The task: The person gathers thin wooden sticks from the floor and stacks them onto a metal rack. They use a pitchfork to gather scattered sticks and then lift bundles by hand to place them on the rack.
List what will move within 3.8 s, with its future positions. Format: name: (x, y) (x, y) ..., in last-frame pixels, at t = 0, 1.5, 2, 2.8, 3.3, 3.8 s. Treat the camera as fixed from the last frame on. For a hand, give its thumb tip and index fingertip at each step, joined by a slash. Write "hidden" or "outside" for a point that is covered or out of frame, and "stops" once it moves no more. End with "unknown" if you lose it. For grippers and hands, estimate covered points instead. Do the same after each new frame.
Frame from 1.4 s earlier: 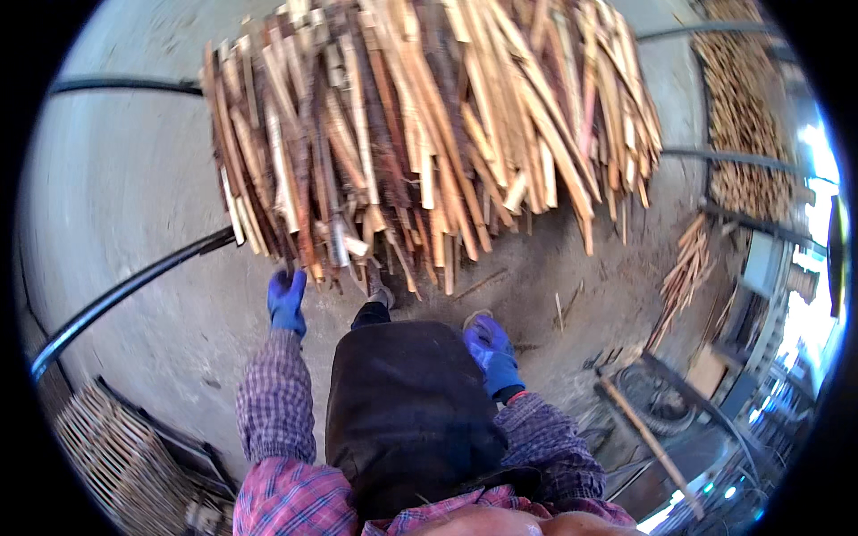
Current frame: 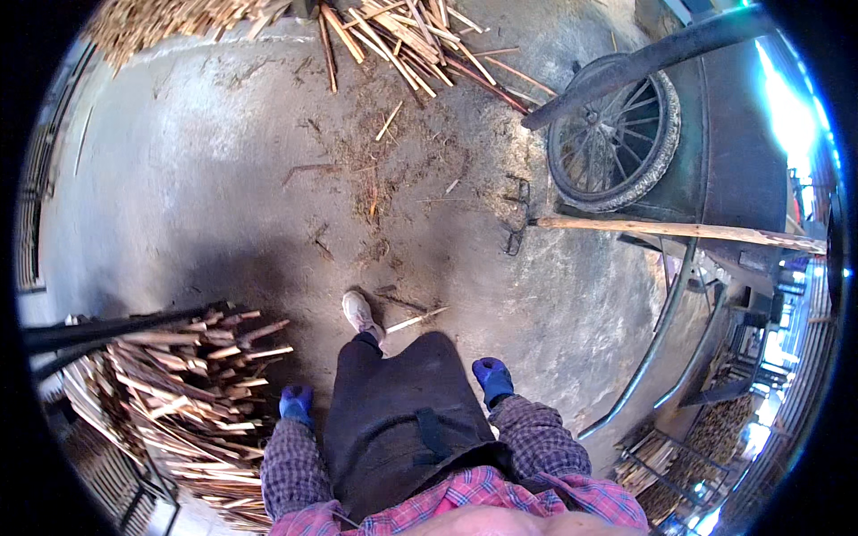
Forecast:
left hand: (307, 386)/(301, 385) (357, 44)/(331, 45) (359, 48)/(339, 45) (400, 39)/(393, 36) (411, 46)/(406, 40) (411, 45)/(405, 39)
right hand: (475, 364)/(480, 363) (420, 12)/(437, 4) (372, 11)/(367, 2) (408, 13)/(399, 11) (420, 29)/(419, 24) (410, 37)/(418, 31)

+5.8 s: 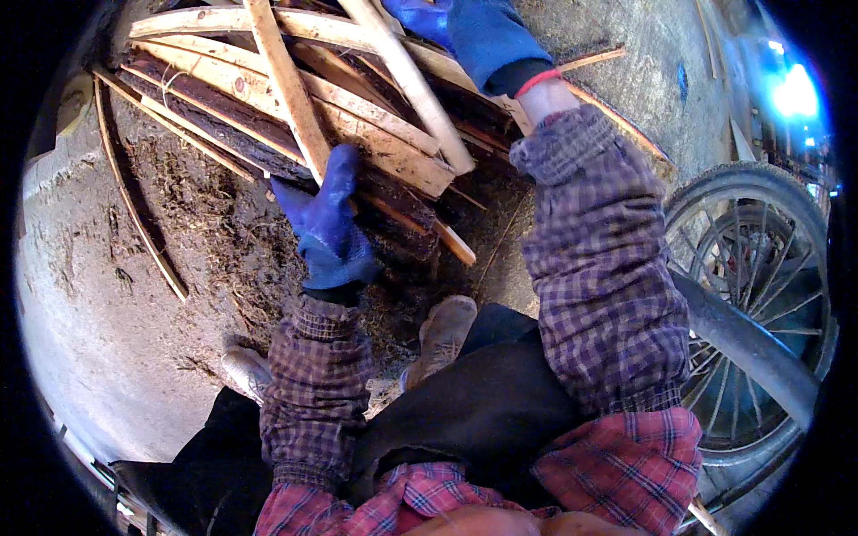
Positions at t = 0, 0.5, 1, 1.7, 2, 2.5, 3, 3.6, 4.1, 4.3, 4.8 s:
bundle of thin wooden sticks: (328, 100) (342, 103) (318, 97) (284, 67) (275, 71) (272, 101) (286, 101) (241, 175) (244, 156) (258, 147) (246, 170)
left hand: (345, 155)/(315, 146) (234, 165)/(223, 165) (240, 133)/(251, 134) (275, 120)/(263, 122) (241, 119)/(242, 113) (221, 143)/(247, 125) (237, 133)/(247, 129) (215, 217)/(243, 195) (214, 221)/(239, 193) (223, 218)/(245, 200) (215, 236)/(236, 210)
right hand: outside (363, 23)/outside (385, 30)/(391, 5) (412, 31)/(405, 15) (393, 54)/(367, 32) (375, 91)/(368, 68) (380, 92)/(368, 66) (294, 213)/(282, 175) (301, 176)/(304, 166) (319, 153)/(311, 153) (294, 181)/(277, 185)

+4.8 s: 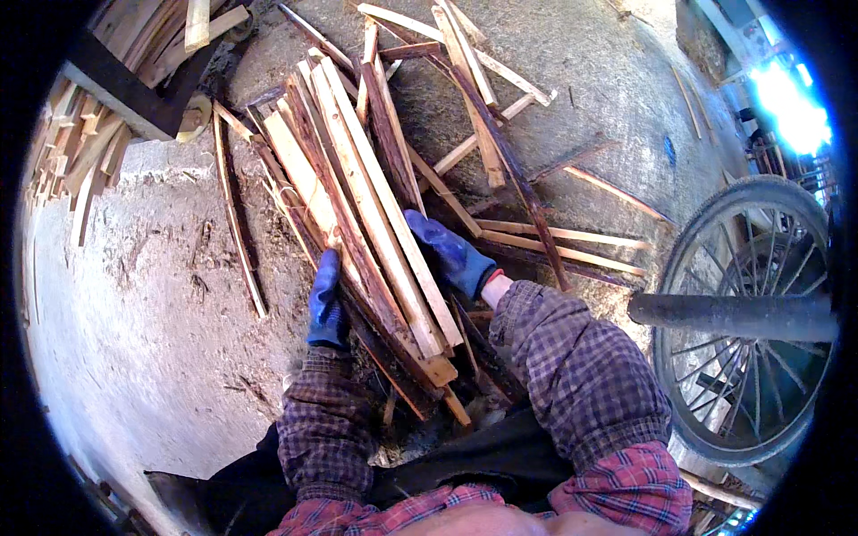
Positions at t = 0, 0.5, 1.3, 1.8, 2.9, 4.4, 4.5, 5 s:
bundle of thin wooden sticks: (362, 214) (368, 202) (367, 241) (350, 254) hidden hidden hidden hidden
left hand: (327, 256)/(340, 248) (338, 256)/(355, 243) (339, 278)/(354, 275) (305, 316)/(335, 294) unknown
right hand: (415, 212)/(391, 223) (425, 221)/(404, 217) (421, 234)/(412, 231) (437, 256)/(423, 228) unknown

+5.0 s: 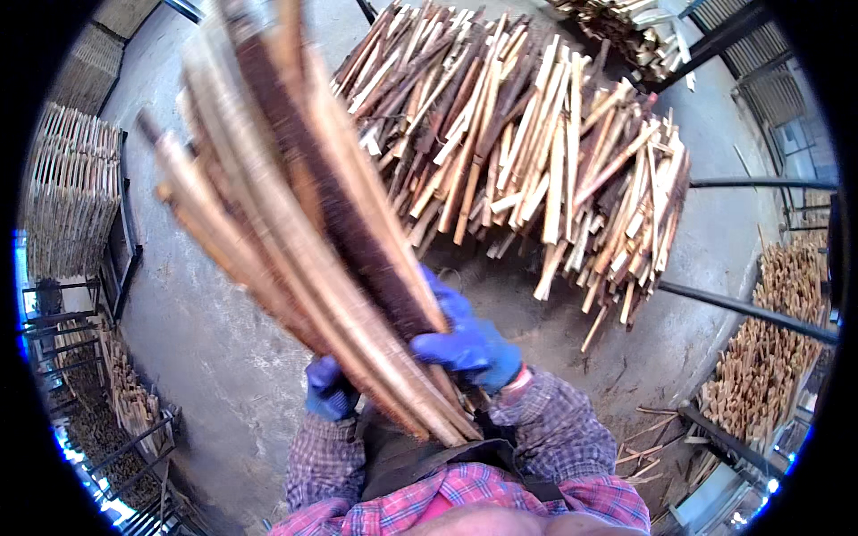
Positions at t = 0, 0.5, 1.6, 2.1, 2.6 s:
bundle of thin wooden sticks: (308, 228) (431, 72) (366, 67) stops
left hand: (324, 357)/(350, 328) (354, 74)/(376, 78) (346, 44)/(346, 54) (307, 84)/(309, 87) (253, 195)/(256, 198)
right hand: (417, 346)/(410, 270) (429, 110)/(428, 102) (350, 62)/(375, 56) (339, 223)/(357, 218) (346, 286)/(358, 283)

